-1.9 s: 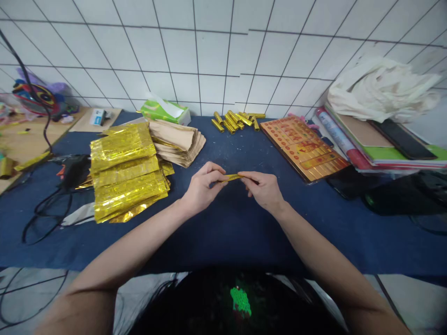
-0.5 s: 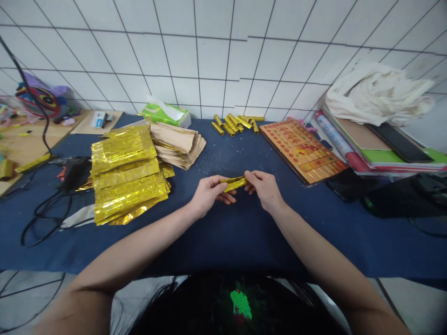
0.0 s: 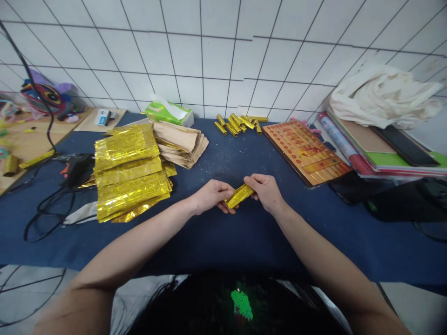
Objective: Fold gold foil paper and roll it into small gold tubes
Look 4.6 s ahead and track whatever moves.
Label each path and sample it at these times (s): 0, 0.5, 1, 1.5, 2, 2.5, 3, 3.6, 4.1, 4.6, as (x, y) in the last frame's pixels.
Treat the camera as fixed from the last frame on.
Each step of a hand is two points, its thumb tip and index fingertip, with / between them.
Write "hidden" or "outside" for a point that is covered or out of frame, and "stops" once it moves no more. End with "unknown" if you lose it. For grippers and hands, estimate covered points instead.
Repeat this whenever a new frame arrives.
folded gold foil strip: (240, 195) (236, 208) (234, 195) (235, 194) (237, 192) (238, 187) (233, 186) (233, 187) (233, 193) (229, 185)
left hand: (241, 193)/(238, 200) (241, 198)/(234, 204) (234, 188)/(231, 195) (235, 188)/(236, 190) (233, 191)/(236, 193) (229, 183)/(229, 190) (232, 183)/(228, 183) (233, 180)/(231, 183) (231, 180)/(229, 186) (225, 166)/(229, 187)
right hand: (243, 177)/(248, 189) (235, 190)/(245, 198) (238, 184)/(238, 191) (239, 181)/(238, 188) (240, 182)/(239, 185) (247, 177)/(244, 185) (240, 186)/(236, 192) (240, 187)/(238, 196) (237, 188)/(237, 199) (238, 189)/(236, 194)

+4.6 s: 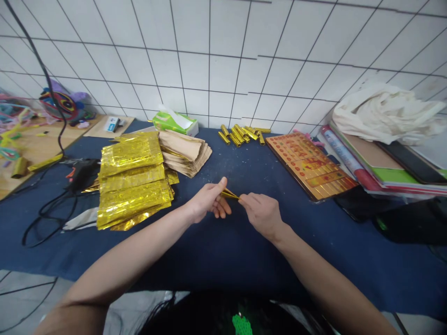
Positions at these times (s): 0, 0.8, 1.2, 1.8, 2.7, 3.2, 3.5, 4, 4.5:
folded gold foil strip: (231, 195) (235, 191) (235, 193) (235, 193) (235, 205) (241, 214) (234, 219) (232, 198) (234, 220)
left hand: (228, 177)/(232, 197) (225, 189)/(230, 182) (233, 187)/(229, 192) (231, 184)/(227, 191) (241, 213)/(234, 218) (240, 213)/(235, 222) (243, 212)/(238, 222) (229, 185)/(225, 190) (234, 198)/(229, 203)
right hand: (241, 201)/(239, 205) (242, 191)/(244, 202) (242, 193)/(244, 203) (243, 194)/(245, 208) (237, 208)/(245, 218) (238, 201)/(248, 216) (235, 206)/(249, 218) (240, 198)/(249, 212) (229, 206)/(233, 221)

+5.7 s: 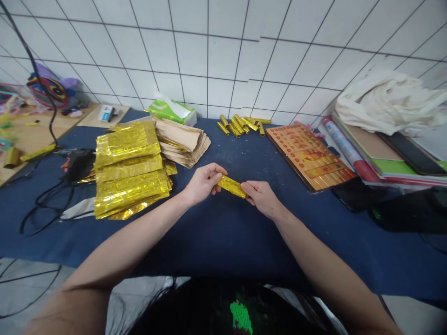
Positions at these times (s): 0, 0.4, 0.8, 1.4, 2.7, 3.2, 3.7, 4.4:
folded gold foil strip: (232, 186) (236, 199) (232, 192) (231, 217) (235, 215) (227, 187) (233, 205) (234, 191)
left hand: (225, 174)/(226, 175) (230, 186)/(231, 188) (225, 179)/(223, 186) (240, 209)/(233, 213) (233, 190)/(230, 195) (222, 172)/(218, 177) (232, 193)/(229, 197) (227, 184)/(225, 193)
right hand: (239, 183)/(247, 197) (232, 195)/(240, 202) (236, 188)/(246, 202) (234, 198)/(249, 205) (229, 199)/(233, 212) (236, 189)/(240, 203) (232, 202)/(242, 211) (241, 185)/(245, 196)

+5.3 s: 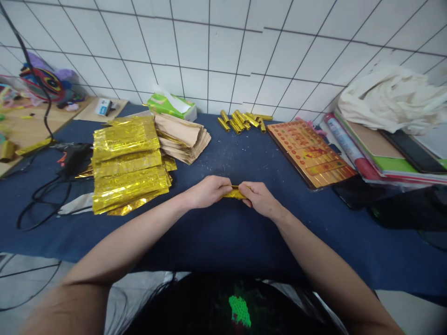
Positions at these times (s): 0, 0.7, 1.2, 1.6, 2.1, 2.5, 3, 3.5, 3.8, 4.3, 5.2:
folded gold foil strip: (235, 193) (234, 185) (233, 199) (233, 186) (234, 177) (233, 178) (233, 191) (226, 182) (224, 187) stops
left hand: (233, 188)/(225, 198) (227, 177)/(221, 187) (230, 188)/(226, 197) (227, 176)/(219, 185) (226, 168)/(217, 180) (223, 168)/(216, 179) (229, 187)/(221, 195) (222, 177)/(210, 187) (222, 180)/(210, 189) (222, 181)/(210, 190) (212, 188)/(213, 190)
right hand: (238, 184)/(243, 200) (243, 178)/(247, 194) (233, 194)/(244, 205) (241, 183)/(250, 197) (242, 181)/(245, 195) (242, 183)/(247, 198) (242, 190)/(247, 202) (242, 182)/(243, 174) (236, 190)/(233, 186) (237, 187)/(230, 187) (238, 184)/(236, 182)

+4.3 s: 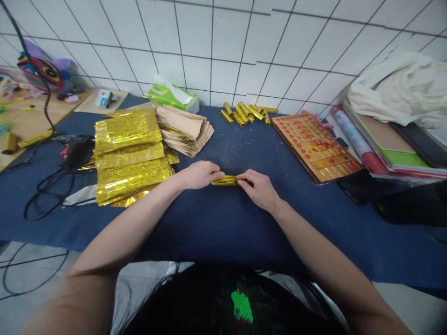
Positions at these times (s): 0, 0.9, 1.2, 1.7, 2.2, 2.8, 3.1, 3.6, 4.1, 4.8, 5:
folded gold foil strip: (226, 181) (227, 180) (228, 178) (228, 176) (228, 176) (228, 177) (234, 171) (249, 164) (249, 164) (252, 163) (257, 174)
left hand: (225, 174)/(213, 183) (215, 182)/(215, 183) (216, 181)/(216, 182) (216, 177)/(215, 177) (215, 176)/(216, 165) (215, 175)/(215, 174) (224, 170)/(223, 169) (258, 169)/(250, 169) (241, 162)/(233, 165) (242, 168)/(232, 168) (248, 178)/(240, 176)
right hand: (240, 181)/(234, 181) (242, 177)/(239, 175) (236, 188)/(232, 187) (238, 180)/(238, 184) (237, 179)/(241, 184) (237, 180)/(239, 182) (241, 172)/(243, 178) (247, 171)/(243, 181) (250, 170)/(245, 179) (252, 170)/(250, 185) (246, 173)/(249, 185)

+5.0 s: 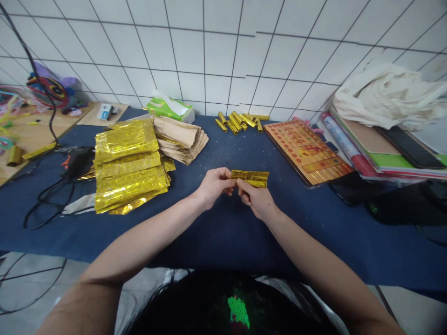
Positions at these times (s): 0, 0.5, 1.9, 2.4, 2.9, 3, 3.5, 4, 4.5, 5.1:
folded gold foil strip: (249, 179) (239, 170) (235, 192) (234, 193) (235, 187) (235, 187) (234, 193) (230, 184) (219, 177) (216, 183)
left hand: (239, 183)/(232, 181) (228, 169)/(222, 168) (234, 186)/(229, 192) (236, 187)/(232, 190) (233, 177)/(228, 181) (232, 176)/(226, 181) (230, 181)/(228, 187) (227, 173)/(223, 178) (214, 171)/(210, 176) (206, 181)/(208, 178)
right hand: (238, 179)/(241, 190) (242, 177)/(238, 191) (239, 183)/(243, 192) (238, 184)/(244, 195) (245, 179)/(250, 193) (245, 179)/(249, 192) (237, 186)/(247, 199) (242, 180)/(252, 193) (234, 176)/(235, 174) (224, 188)/(223, 189)

